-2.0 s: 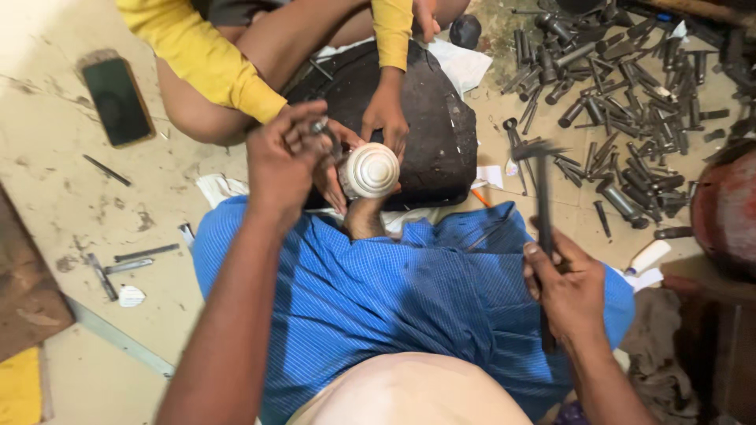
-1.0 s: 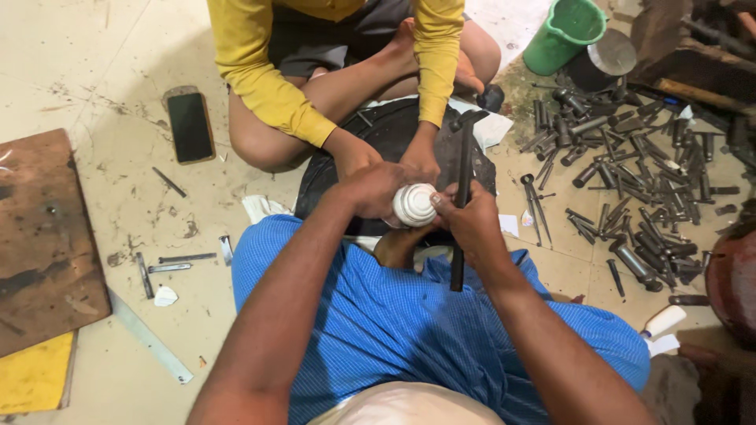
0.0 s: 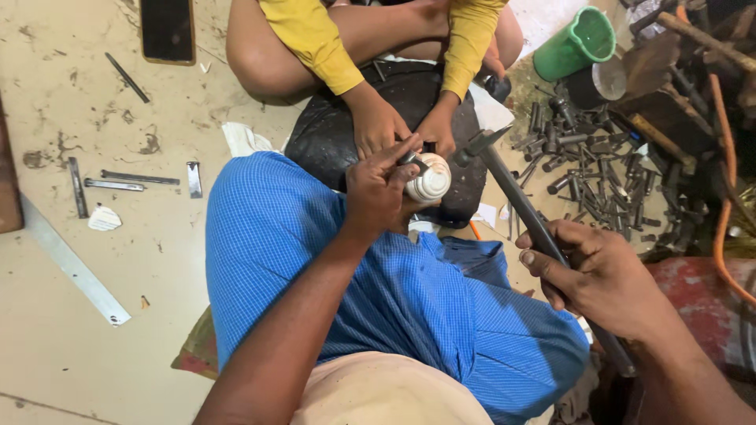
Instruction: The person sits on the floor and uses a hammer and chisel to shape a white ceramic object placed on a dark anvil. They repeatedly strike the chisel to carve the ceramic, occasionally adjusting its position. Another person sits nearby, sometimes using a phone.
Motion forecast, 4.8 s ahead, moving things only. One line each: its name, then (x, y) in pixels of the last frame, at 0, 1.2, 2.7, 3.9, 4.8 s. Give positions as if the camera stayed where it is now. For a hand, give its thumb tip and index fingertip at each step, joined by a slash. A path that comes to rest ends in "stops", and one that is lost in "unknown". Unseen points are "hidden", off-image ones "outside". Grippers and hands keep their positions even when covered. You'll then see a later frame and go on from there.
dark metal hammer: (539, 234) (624, 99) (507, 196) (542, 168) (559, 177)
small steel chisel: (412, 162) (412, 171) (418, 181) (430, 169) (438, 163)
left hand: (415, 167)/(416, 138) (422, 176)/(401, 135) (427, 181)/(416, 159) (432, 171)/(432, 135) (436, 170)/(448, 129)
right hand: (526, 257)/(523, 251) (660, 194)/(658, 100) (562, 237)/(527, 186) (572, 226)/(556, 172) (574, 229)/(569, 188)

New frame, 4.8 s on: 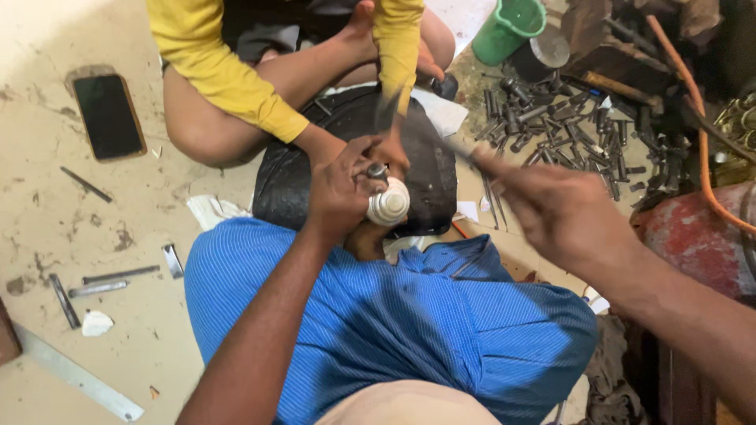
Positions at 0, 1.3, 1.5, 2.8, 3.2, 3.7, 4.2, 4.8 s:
dark metal hammer: (469, 155) (474, 196) (484, 186) (461, 202) (412, 230) (443, 146) (457, 206) (473, 205)
small steel chisel: (377, 172) (382, 180) (382, 181) (360, 197) (365, 197) (365, 190) (365, 184) (363, 177)
left hand: (377, 179)/(375, 141) (369, 183)/(391, 142) (371, 182)/(397, 143) (365, 205)/(354, 181) (366, 201)/(350, 170) (371, 196)/(346, 159) (373, 192)/(362, 152) (360, 185)/(364, 146)
right hand: (498, 195)/(480, 161) (496, 230)/(486, 188) (492, 229)/(488, 191) (491, 266)/(480, 217) (475, 263)/(428, 219) (506, 221)/(469, 158) (497, 242)/(449, 184) (485, 239)/(477, 204)

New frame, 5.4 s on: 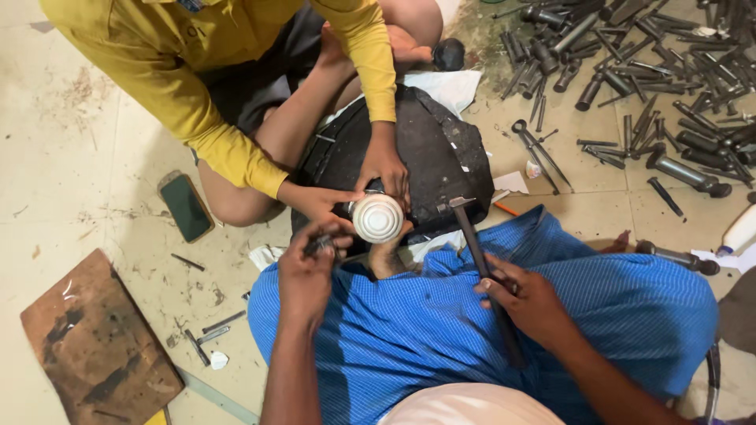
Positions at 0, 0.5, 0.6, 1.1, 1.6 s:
dark metal hammer: (487, 277) (490, 273) (489, 270) (491, 266) (486, 262)
small steel chisel: (319, 244) (240, 342) hidden hidden hidden
left hand: (330, 247)/(329, 221) (237, 342)/(237, 324) (255, 346)/(259, 334) (281, 293)/(247, 268) (394, 232)/(380, 174)

